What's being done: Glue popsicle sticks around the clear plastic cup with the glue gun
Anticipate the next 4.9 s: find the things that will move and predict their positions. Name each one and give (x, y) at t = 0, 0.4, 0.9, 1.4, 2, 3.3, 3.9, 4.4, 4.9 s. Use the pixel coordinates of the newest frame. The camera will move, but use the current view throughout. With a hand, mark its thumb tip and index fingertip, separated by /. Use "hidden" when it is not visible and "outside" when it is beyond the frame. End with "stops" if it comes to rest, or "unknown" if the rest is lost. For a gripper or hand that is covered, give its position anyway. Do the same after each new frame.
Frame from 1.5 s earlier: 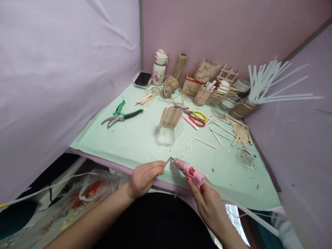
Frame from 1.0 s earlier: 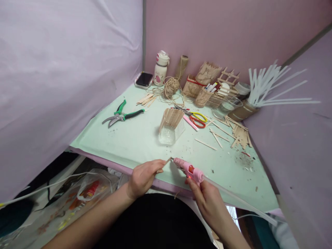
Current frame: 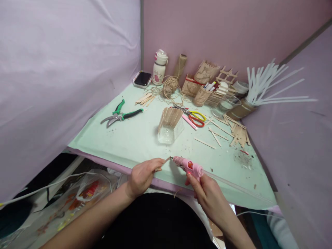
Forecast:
pink hot glue gun: (190, 167) (190, 167) (190, 167) (190, 170) (182, 181) (184, 180) stops
left hand: (155, 168)/(164, 166) (155, 168)/(164, 167) (153, 165)/(161, 163) (158, 163)/(161, 159) (156, 159)/(157, 156) stops
right hand: (189, 174)/(187, 184) (189, 173)/(188, 185) (190, 172)/(188, 184) (189, 178)/(183, 182) (180, 186)/(176, 181) (182, 184)/(178, 180) (183, 185)/(180, 181) stops

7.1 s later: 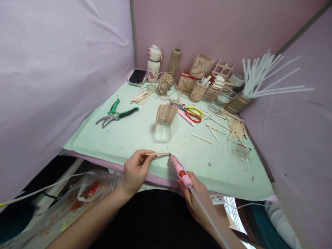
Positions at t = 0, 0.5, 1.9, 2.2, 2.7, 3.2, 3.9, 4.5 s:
pink hot glue gun: (182, 174) (183, 173) (185, 168) (190, 165) (190, 167) (189, 168) (185, 173) (176, 181)
right hand: (181, 180)/(179, 178) (181, 179)/(179, 179) (182, 175)/(177, 173) (187, 171)/(183, 177) (187, 170)/(179, 179) (185, 171)/(178, 180) (180, 178)/(177, 181) (171, 187)/(169, 177)

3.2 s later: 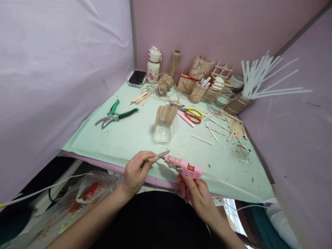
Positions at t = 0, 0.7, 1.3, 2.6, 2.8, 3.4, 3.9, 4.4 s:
pink hot glue gun: (188, 169) (184, 174) (175, 183) (174, 183) (175, 181) (174, 184) (180, 175) (182, 172)
right hand: (185, 172)/(177, 182) (179, 180)/(176, 183) (171, 189)/(168, 179) (169, 186)/(170, 185) (171, 185)/(172, 185) (169, 189)/(169, 185) (178, 180)/(177, 182) (181, 177)/(180, 181)

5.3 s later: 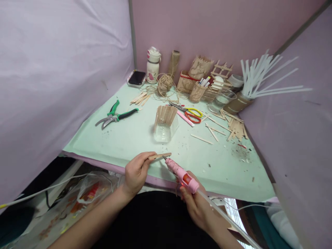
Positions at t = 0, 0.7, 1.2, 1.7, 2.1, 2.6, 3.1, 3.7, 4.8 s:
pink hot glue gun: (185, 178) (185, 175) (185, 175) (185, 174) (189, 172) (190, 167) (191, 165) (206, 166) (227, 169)
wooden popsicle stick: (160, 156) (161, 156) (160, 156) (160, 156) (160, 156) (160, 155) (160, 155) (157, 154) (147, 124)
left hand: (150, 158)/(154, 153) (151, 158)/(156, 154) (151, 158)/(156, 154) (151, 158)/(156, 154) (151, 157)/(155, 154) (151, 158)/(156, 154) (151, 157)/(155, 154) (144, 156)/(147, 152) (146, 124)/(150, 120)

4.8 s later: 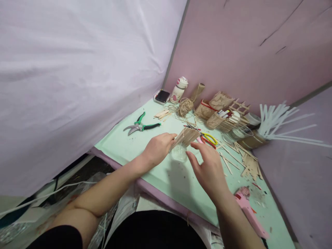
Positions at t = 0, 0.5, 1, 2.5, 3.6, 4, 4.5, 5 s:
pink hot glue gun: (247, 210) (247, 210) (247, 210) (245, 203) (224, 199) stops
wooden popsicle stick: (175, 140) (177, 141) (182, 137) (180, 139) stops
wooden popsicle stick: hidden hidden hidden (180, 160) (194, 179) stops
left hand: (174, 140)/(178, 137) (176, 140)/(180, 134) (184, 143)/(188, 137) (172, 155)/(175, 147) (177, 187)/(192, 187) stops
right hand: (188, 152)/(189, 145) (187, 150)/(185, 153) (187, 150)/(185, 152) (243, 209)/(247, 205) (225, 201)/(214, 217) (226, 198)/(216, 216) stops

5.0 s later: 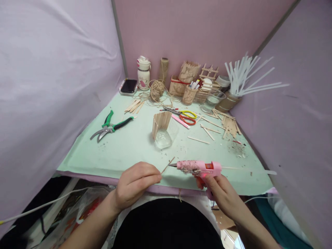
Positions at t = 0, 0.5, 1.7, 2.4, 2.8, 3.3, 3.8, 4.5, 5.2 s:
pink hot glue gun: (203, 169) (204, 166) (206, 164) (216, 165) (222, 165) (222, 171) stops
wooden popsicle stick: (167, 167) (167, 166) (168, 168) (142, 147) (140, 140) (151, 130) (154, 130) (155, 129) (156, 136)
left hand: (153, 182)/(164, 178) (153, 182)/(165, 179) (152, 184)/(164, 180) (133, 153)/(136, 151) (146, 137)/(150, 135) (153, 134)/(156, 130) (156, 134)/(158, 131) (155, 133)/(157, 131) (154, 132)/(155, 135)
right hand: (201, 170)/(200, 188) (204, 167)/(202, 184) (204, 166)/(203, 181) unknown

